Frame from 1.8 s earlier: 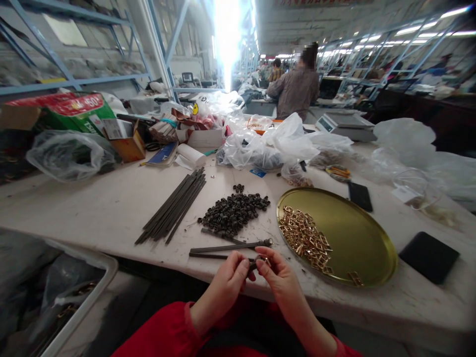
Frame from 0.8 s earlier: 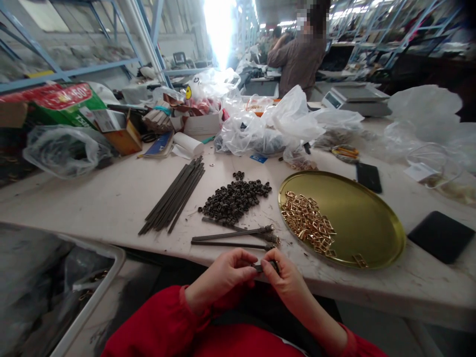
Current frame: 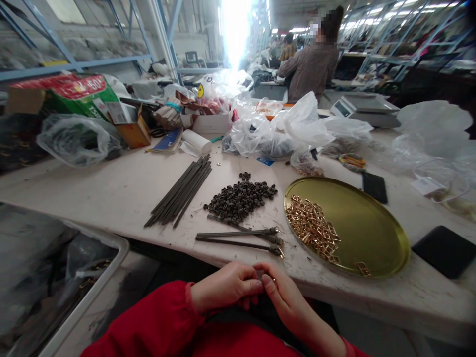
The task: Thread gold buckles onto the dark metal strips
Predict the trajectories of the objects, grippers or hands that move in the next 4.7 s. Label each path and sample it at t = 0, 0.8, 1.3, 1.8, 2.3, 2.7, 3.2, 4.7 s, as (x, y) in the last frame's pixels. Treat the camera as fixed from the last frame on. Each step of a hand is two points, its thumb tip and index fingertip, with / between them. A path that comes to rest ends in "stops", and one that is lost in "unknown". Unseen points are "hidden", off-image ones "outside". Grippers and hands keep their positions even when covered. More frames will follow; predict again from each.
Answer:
dark strip with gold buckle: (260, 277) (247, 242) (210, 237) stops
dark flat strip: hidden hidden hidden (200, 181) (250, 240) (236, 231) (232, 233) (255, 243)
small dark loop: hidden hidden hidden hidden hidden hidden (267, 196) (270, 247)
left hand: (269, 285)/(257, 302) (243, 236)/(242, 239) (196, 190)/(193, 190) (199, 191)/(196, 190) (243, 253)/(250, 250) (248, 217)/(252, 227) (242, 220)/(248, 224) (265, 247)/(263, 251)
right hand: (265, 278)/(254, 269) (277, 235)/(275, 239) (267, 250)/(275, 230) (273, 246)/(280, 230) (266, 220)/(271, 230) (268, 197)/(268, 201) (269, 198)/(265, 197) (272, 247)/(270, 246)

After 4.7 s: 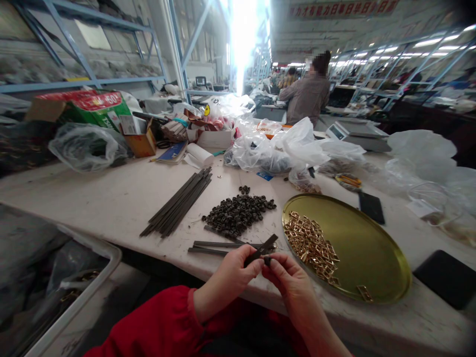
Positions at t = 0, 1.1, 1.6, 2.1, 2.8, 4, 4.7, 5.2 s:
dark flat strip: (253, 257) (256, 285) (255, 271) (261, 274) (269, 318) (266, 270) (262, 273) (251, 267)
gold buckle: hidden hidden hidden hidden hidden hidden (333, 247) (268, 270)
small dark loop: (268, 262) (268, 287) (275, 272) (278, 270) (270, 320) hidden hidden hidden
left hand: (263, 261)/(261, 266) (267, 294)/(268, 299) (255, 274)/(252, 286) (257, 279)/(261, 288) (262, 328)/(263, 341) (271, 268)/(264, 284) (272, 276)/(265, 285) (262, 271)/(259, 275)
right hand: (271, 261)/(269, 260) (266, 286)/(267, 283) (274, 275)/(272, 273) (276, 271)/(280, 275) (273, 331)/(274, 318) (333, 252)/(333, 248) (333, 244)/(330, 252) (264, 275)/(263, 271)

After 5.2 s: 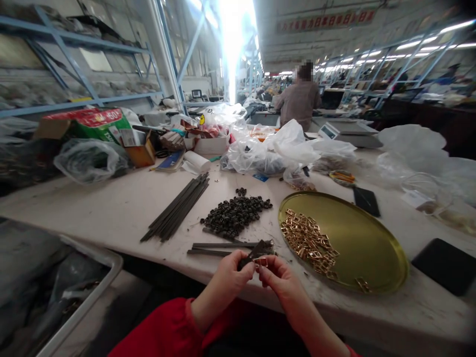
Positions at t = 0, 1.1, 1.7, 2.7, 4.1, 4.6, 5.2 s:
dark flat strip: (245, 261) (246, 268) (252, 264) (250, 288) (249, 288) (244, 287) (262, 286)
gold buckle: (261, 262) (257, 278) (267, 267) (255, 287) (258, 282) (253, 282) (268, 283)
left hand: (256, 264)/(253, 268) (258, 272)/(255, 278) (249, 269)/(252, 280) (262, 288)/(253, 292) (258, 287)/(261, 285) (255, 286)/(256, 283) (265, 290)/(273, 274)
right hand: (256, 266)/(257, 264) (256, 275)/(259, 284) (269, 268)/(267, 257) (260, 295)/(256, 293) (261, 288)/(260, 285) (261, 296)/(254, 285) (265, 276)/(261, 265)

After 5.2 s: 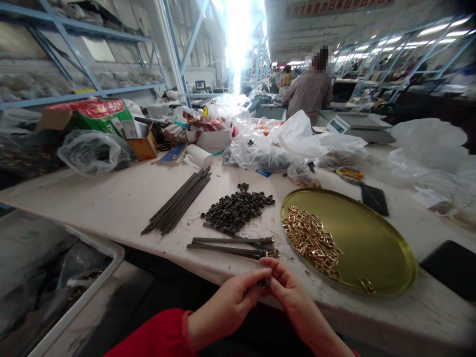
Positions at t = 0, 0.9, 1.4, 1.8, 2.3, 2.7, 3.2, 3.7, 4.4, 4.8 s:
dark flat strip: (260, 284) (240, 232) (246, 245) (255, 262) (250, 274) (257, 270) (255, 287) (257, 303) (261, 303) (262, 304)
gold buckle: (266, 282) (249, 243) (253, 250) (255, 256) (260, 266) (265, 272) (271, 280) (276, 289) (276, 295) (276, 283)
small dark loop: hidden (267, 199) (255, 241) (260, 258) (252, 276) (258, 268) (259, 287) (260, 303) stops
left hand: (263, 288)/(272, 272) (249, 237)/(246, 245) (254, 249)/(256, 256) (252, 261)/(259, 250) (256, 265)/(249, 254) (258, 274)/(255, 276) (264, 296)/(269, 291) (265, 315)/(267, 292) (270, 302)/(263, 305) (262, 308)/(261, 328)
right hand: (264, 274)/(261, 262) (267, 201)/(269, 203) (254, 245)/(260, 249) (263, 254)/(260, 266) (258, 269)/(249, 260) (264, 260)/(258, 257) (262, 281)/(263, 280) (264, 296)/(264, 293) (265, 303)/(265, 304) (270, 297)/(259, 297)

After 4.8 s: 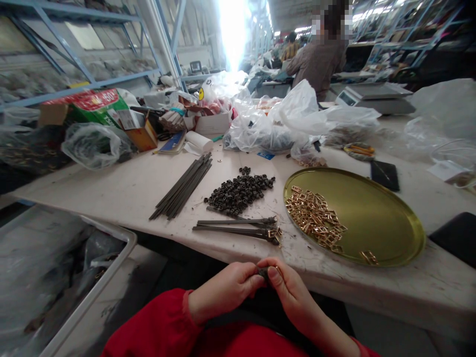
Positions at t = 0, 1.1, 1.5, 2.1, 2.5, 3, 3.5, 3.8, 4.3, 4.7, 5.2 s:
dark flat strip: (260, 273) (250, 232) (210, 233) stops
dark flat strip: hidden hidden hidden (195, 178) (246, 231) (231, 222) (239, 218) (243, 233) (248, 235) (224, 228) (222, 225)
gold buckle: (277, 257) (278, 234) (271, 234) stops
small dark loop: hidden hidden hidden hidden hidden (265, 182) (266, 190) (267, 213) (265, 224) (273, 217) (243, 205)
left hand: (262, 278)/(262, 295) (248, 230)/(250, 231) (224, 202)/(225, 204) (192, 185)/(193, 184) (233, 243)/(243, 244) (239, 215)/(244, 215) (240, 217)/(246, 221) (246, 237)/(250, 237) (247, 241)/(253, 244) (230, 226)/(232, 230) (223, 225)/(226, 231)
right hand: (269, 268)/(259, 269) (284, 225)/(277, 230) (268, 236)/(274, 217) (271, 235)/(275, 220) (275, 205)/(273, 208) (267, 184)/(265, 184) (265, 190)/(263, 188) (269, 212)/(270, 212) (271, 219)/(270, 223) (272, 212)/(272, 216) (246, 208)/(242, 209)

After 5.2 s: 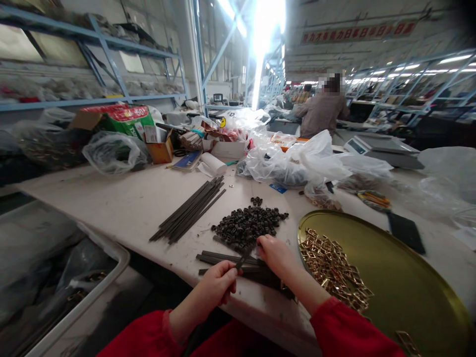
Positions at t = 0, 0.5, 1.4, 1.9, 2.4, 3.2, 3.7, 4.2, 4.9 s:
dark flat strip: (237, 268) (254, 282) (275, 296) (272, 268) (271, 267) (264, 285) (262, 288) (257, 288) (278, 323)
gold buckle: hidden hidden hidden hidden (317, 242) (288, 300) (276, 293) (272, 297) (281, 325)
small dark loop: (258, 244) (276, 273) (278, 296) hidden hidden hidden hidden hidden hidden
left hand: (239, 269)/(240, 276) (252, 288)/(252, 300) (275, 300)/(273, 312) (272, 270)/(267, 282) (273, 274)/(272, 289) (280, 295)/(274, 300) (273, 296)/(271, 301) (267, 297)/(266, 301) (265, 322)/(273, 318)
right hand: (261, 247)/(257, 248) (280, 274)/(275, 270) (284, 293)/(278, 287) (314, 244)/(311, 241) (314, 242)/(312, 250) (287, 309)/(279, 294) (277, 296)/(271, 292) (276, 302)/(267, 296) (277, 312)/(271, 302)

